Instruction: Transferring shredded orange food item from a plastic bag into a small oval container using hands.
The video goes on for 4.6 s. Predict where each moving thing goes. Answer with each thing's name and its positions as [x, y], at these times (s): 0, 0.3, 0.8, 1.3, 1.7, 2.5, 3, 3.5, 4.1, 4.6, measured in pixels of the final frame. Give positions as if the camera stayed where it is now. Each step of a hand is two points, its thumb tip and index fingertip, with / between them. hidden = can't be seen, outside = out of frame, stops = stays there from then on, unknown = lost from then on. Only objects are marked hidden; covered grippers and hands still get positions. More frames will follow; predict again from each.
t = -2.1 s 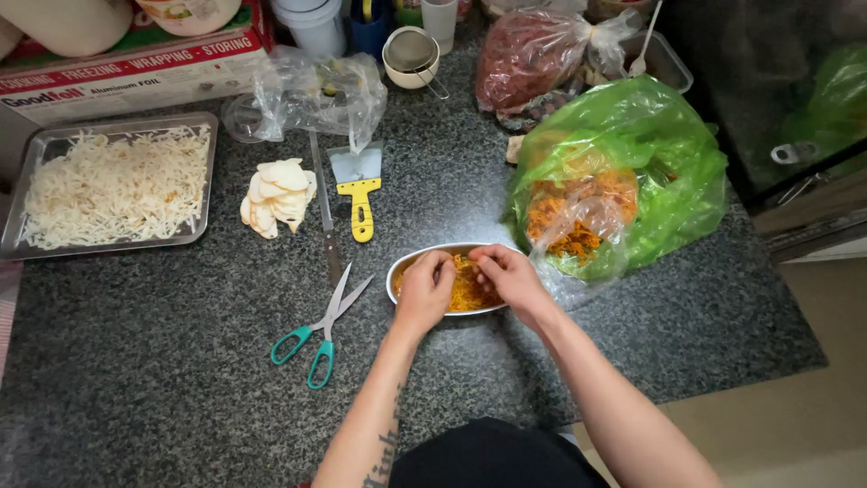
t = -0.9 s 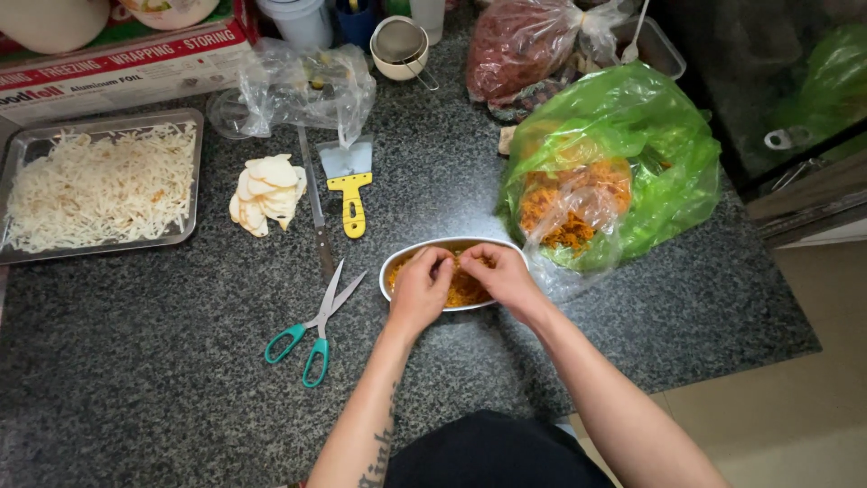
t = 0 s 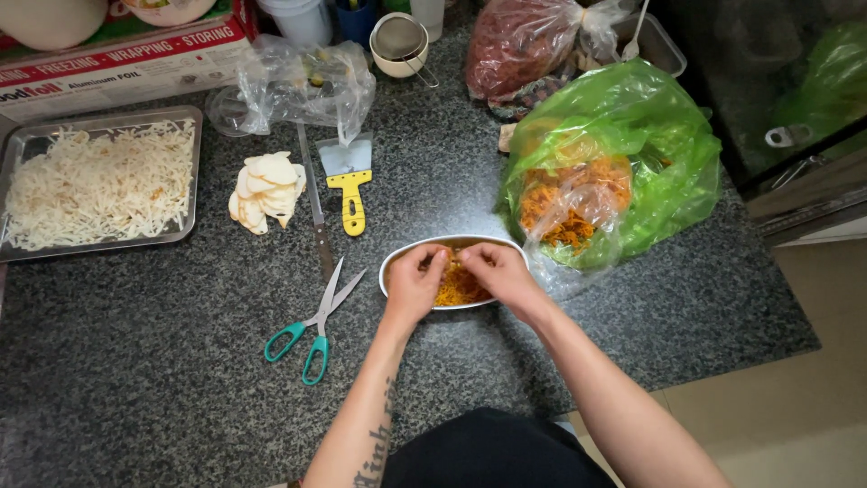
left hand: [443, 256]/[448, 253] [454, 264]/[453, 257] [450, 259]/[449, 267] [453, 267]/[451, 262] [443, 262]/[441, 260] [454, 264]/[453, 257] [451, 261]/[451, 258] [457, 267]/[456, 258] [459, 274]/[455, 267] [441, 263]/[450, 263]
right hand: [462, 256]/[460, 262] [456, 271]/[454, 266] [470, 256]/[466, 258] [464, 266]/[458, 269] [481, 254]/[472, 261] [472, 265]/[466, 268] [465, 271]/[460, 269] [467, 271]/[464, 268] [461, 277]/[468, 274] [472, 262]/[468, 264]

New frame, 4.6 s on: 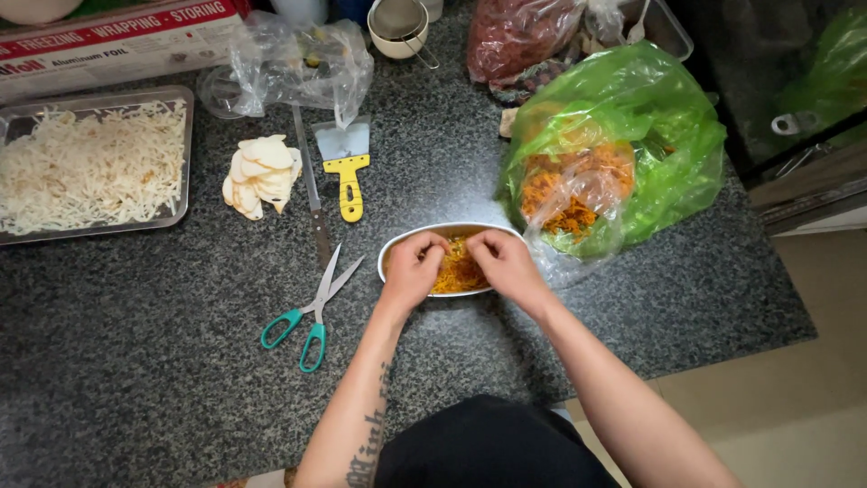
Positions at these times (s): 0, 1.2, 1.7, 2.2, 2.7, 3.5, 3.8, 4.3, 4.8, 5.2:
left hand: [440, 252]/[449, 252] [454, 253]/[455, 245] [455, 254]/[455, 248] [436, 245]/[443, 248] [459, 242]/[456, 235] [443, 238]/[443, 235] [442, 236]/[444, 231] [463, 251]/[459, 245] [458, 252]/[455, 247] [439, 237]/[446, 234]
right hand: [472, 251]/[467, 254] [472, 245]/[461, 236] [461, 246]/[460, 239] [472, 237]/[471, 232] [465, 239]/[462, 233] [471, 236]/[467, 238] [474, 242]/[469, 224] [465, 241]/[463, 240] [465, 253]/[460, 249] [484, 234]/[476, 234]

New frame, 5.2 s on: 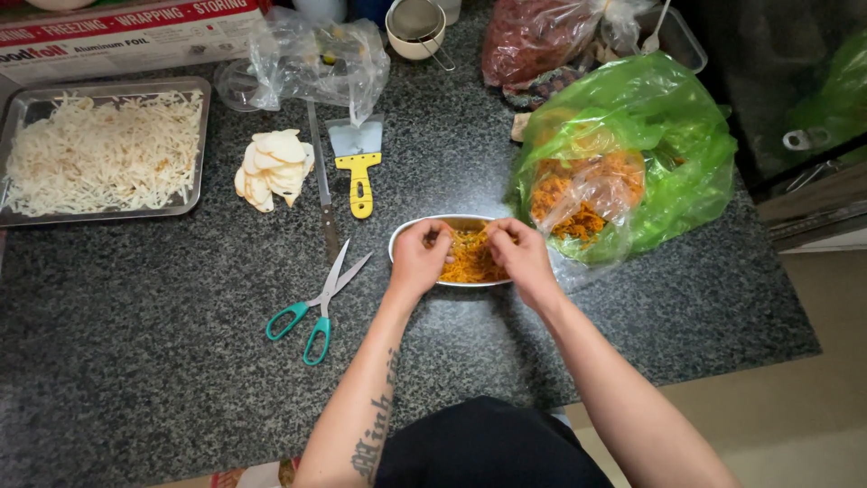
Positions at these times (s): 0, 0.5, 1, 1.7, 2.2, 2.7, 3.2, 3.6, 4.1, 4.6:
left hand: [447, 236]/[453, 233] [458, 244]/[462, 235] [470, 255]/[466, 244] [463, 243]/[461, 238] [464, 250]/[460, 244] [467, 255]/[461, 251] [451, 247]/[451, 244] [453, 248]/[453, 243] [464, 253]/[460, 249] [453, 248]/[452, 242]
right hand: [492, 234]/[484, 234] [478, 245]/[471, 239] [476, 245]/[474, 222] [467, 250]/[468, 244] [465, 254]/[467, 247] [469, 253]/[469, 250] [494, 233]/[488, 232] [473, 247]/[467, 240] [468, 250]/[469, 247] [479, 245]/[474, 242]

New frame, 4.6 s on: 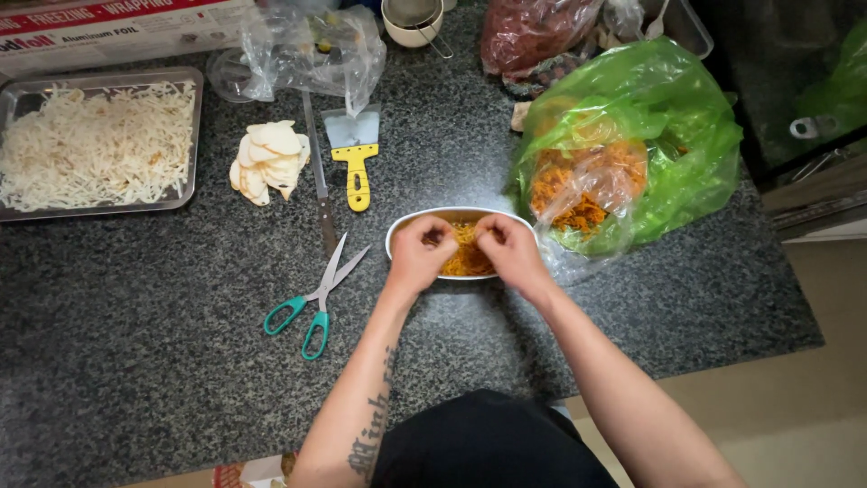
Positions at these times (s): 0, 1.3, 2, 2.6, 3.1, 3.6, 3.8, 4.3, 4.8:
left hand: [454, 242]/[452, 236] [464, 241]/[464, 235] [451, 238]/[454, 229] [469, 245]/[474, 223] [455, 235]/[456, 231] [460, 234]/[459, 231] [458, 239]/[458, 232] [461, 248]/[457, 244] [437, 227]/[440, 228]
right hand: [480, 239]/[475, 236] [471, 232]/[470, 228] [483, 225]/[472, 231] [487, 234]/[475, 210] [485, 232]/[468, 225] [467, 243]/[465, 236] [467, 249]/[465, 241] [466, 247]/[467, 238] [484, 226]/[479, 229]

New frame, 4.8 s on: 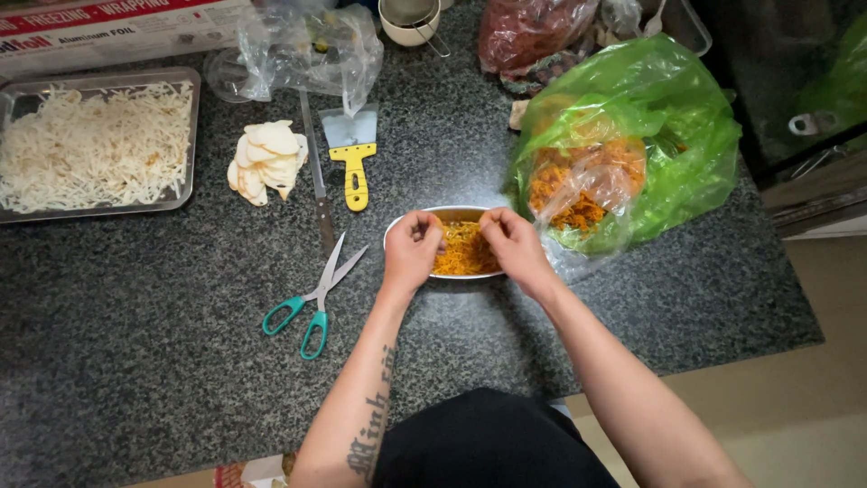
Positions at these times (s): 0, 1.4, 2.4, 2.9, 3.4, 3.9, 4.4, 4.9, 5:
left hand: [436, 226]/[438, 226] [451, 239]/[451, 233] [476, 247]/[464, 229] [456, 233]/[458, 230] [457, 234]/[459, 228] [443, 231]/[444, 224] [455, 233]/[457, 228] stops
right hand: [482, 224]/[478, 227] [482, 226]/[477, 230] [497, 206]/[473, 206] [479, 229]/[464, 219] [465, 236]/[462, 237] [481, 223]/[475, 225] [466, 239]/[462, 238] [468, 235]/[469, 232] [464, 237]/[468, 224]

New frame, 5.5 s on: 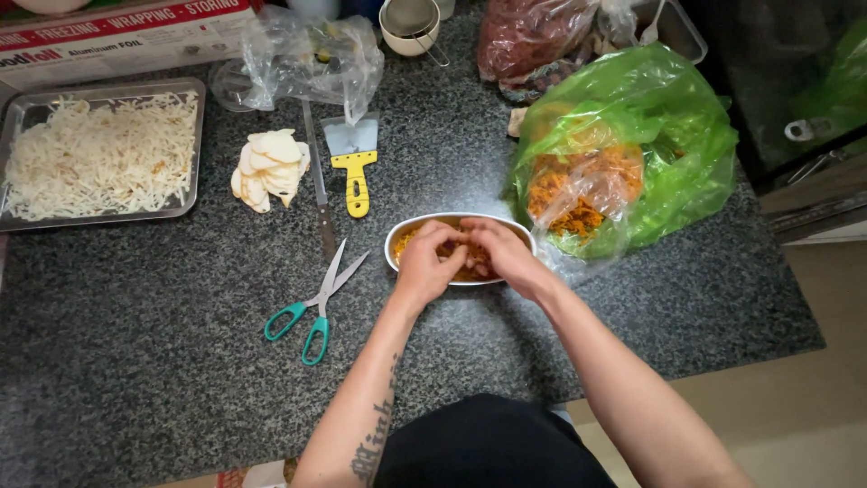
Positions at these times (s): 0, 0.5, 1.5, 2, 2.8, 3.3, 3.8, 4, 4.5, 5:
left hand: [466, 252]/[465, 241] [459, 244]/[465, 228] [454, 234]/[458, 232] [458, 240]/[457, 237] [471, 255]/[470, 235] [457, 237]/[458, 233] [449, 233]/[453, 232] [463, 241]/[459, 237] [452, 243]/[451, 237] [456, 241]/[455, 237]
right hand: [475, 232]/[466, 223] [479, 236]/[466, 214] [465, 235]/[465, 238] [468, 232]/[465, 238] [478, 236]/[468, 217] [469, 234]/[463, 241] [479, 226]/[477, 230] stops

